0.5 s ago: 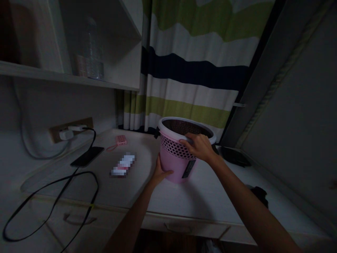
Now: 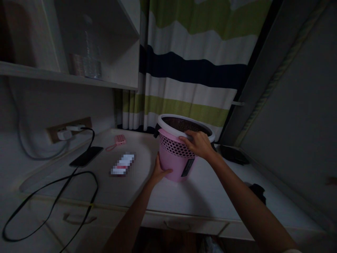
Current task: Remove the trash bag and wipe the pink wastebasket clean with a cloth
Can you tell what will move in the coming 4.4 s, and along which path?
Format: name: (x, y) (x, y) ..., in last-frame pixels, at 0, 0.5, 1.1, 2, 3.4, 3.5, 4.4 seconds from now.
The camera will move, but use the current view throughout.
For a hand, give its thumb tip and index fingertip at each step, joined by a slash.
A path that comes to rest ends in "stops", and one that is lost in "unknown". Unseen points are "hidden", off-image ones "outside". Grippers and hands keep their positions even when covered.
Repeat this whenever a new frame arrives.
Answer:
white plastic rim ring: (186, 129) (186, 122) (210, 117) (231, 158) (217, 171) stops
right hand: (180, 137)/(184, 136) (185, 127)/(186, 126) (213, 125)/(213, 126) (218, 165)/(220, 164) (205, 178)/(204, 173) (205, 179)/(204, 173) (223, 131)/(213, 134)

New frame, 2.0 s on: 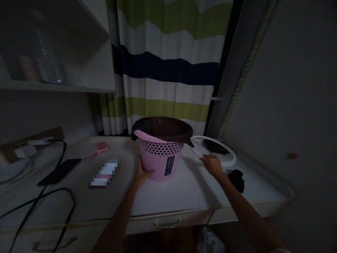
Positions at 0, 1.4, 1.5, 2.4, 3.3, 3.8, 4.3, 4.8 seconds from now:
white plastic rim ring: (213, 150) (202, 164) stops
left hand: (154, 170)/(140, 155) (154, 171)/(140, 155) (154, 171)/(140, 155) (135, 162)/(133, 155) (149, 118)/(150, 121) (147, 119)/(147, 120) (149, 119)/(149, 118) (148, 116)/(149, 117)
right hand: (201, 158)/(203, 157) (190, 173)/(190, 168) (190, 173)/(189, 168) (201, 126)/(192, 130) (177, 115)/(173, 123) (176, 120)/(177, 124) (177, 120)/(177, 121) (178, 118)/(177, 120)

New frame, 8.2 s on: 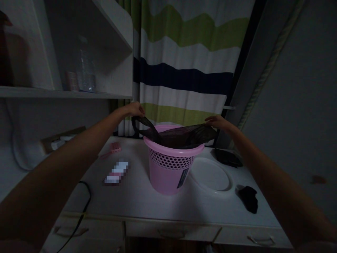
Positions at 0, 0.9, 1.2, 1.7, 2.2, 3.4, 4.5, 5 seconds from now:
black trash bag: (177, 137) (179, 138) (178, 138) (179, 137) (180, 139) (176, 136) (179, 137) (189, 138)
left hand: (142, 117)/(145, 115) (151, 138)/(153, 138) (148, 131)/(150, 130) (153, 114)/(152, 116) unknown
right hand: (206, 124)/(204, 122) (202, 140)/(200, 143) (207, 136)/(204, 138) (221, 117)/(219, 119) (199, 129)/(201, 123) (204, 120)/(205, 124) (210, 124)/(215, 126) (207, 127)/(202, 117)

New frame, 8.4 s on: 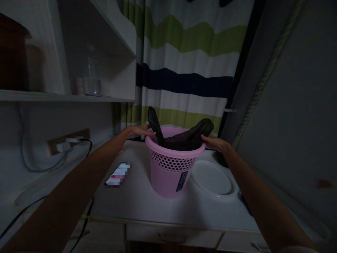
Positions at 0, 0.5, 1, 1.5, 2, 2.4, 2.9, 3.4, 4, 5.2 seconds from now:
black trash bag: (180, 141) (179, 144) (179, 141) (178, 134) (179, 136) (178, 140) (176, 140) (177, 141) (174, 140) (173, 142)
left hand: (155, 135)/(158, 130) (160, 134)/(163, 130) (169, 132)/(171, 131) (158, 108)/(160, 115) (158, 110)/(160, 116) (166, 111)/(171, 118) (177, 123)/(175, 122) (182, 126)/(181, 128) (180, 130)/(178, 131) (177, 129)/(176, 125)
right hand: (199, 137)/(195, 134) (193, 137)/(190, 132) (194, 129)/(191, 127) (205, 118)/(198, 117) (207, 123)/(205, 119) (191, 118)/(191, 120) (176, 117)/(178, 123) (176, 116)/(178, 121) (176, 127)/(180, 132) (173, 134)/(174, 135)

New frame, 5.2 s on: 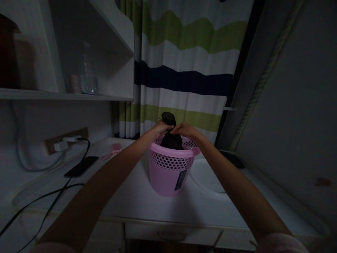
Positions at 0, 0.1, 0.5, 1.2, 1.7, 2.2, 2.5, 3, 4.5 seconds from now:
left hand: (175, 128)/(174, 124) (175, 128)/(174, 124) (177, 128)/(176, 124) (179, 133)/(179, 129) (178, 134)/(179, 128) (178, 133)/(179, 129) (176, 133)/(177, 131) (173, 132)/(176, 132) (165, 115)/(162, 116)

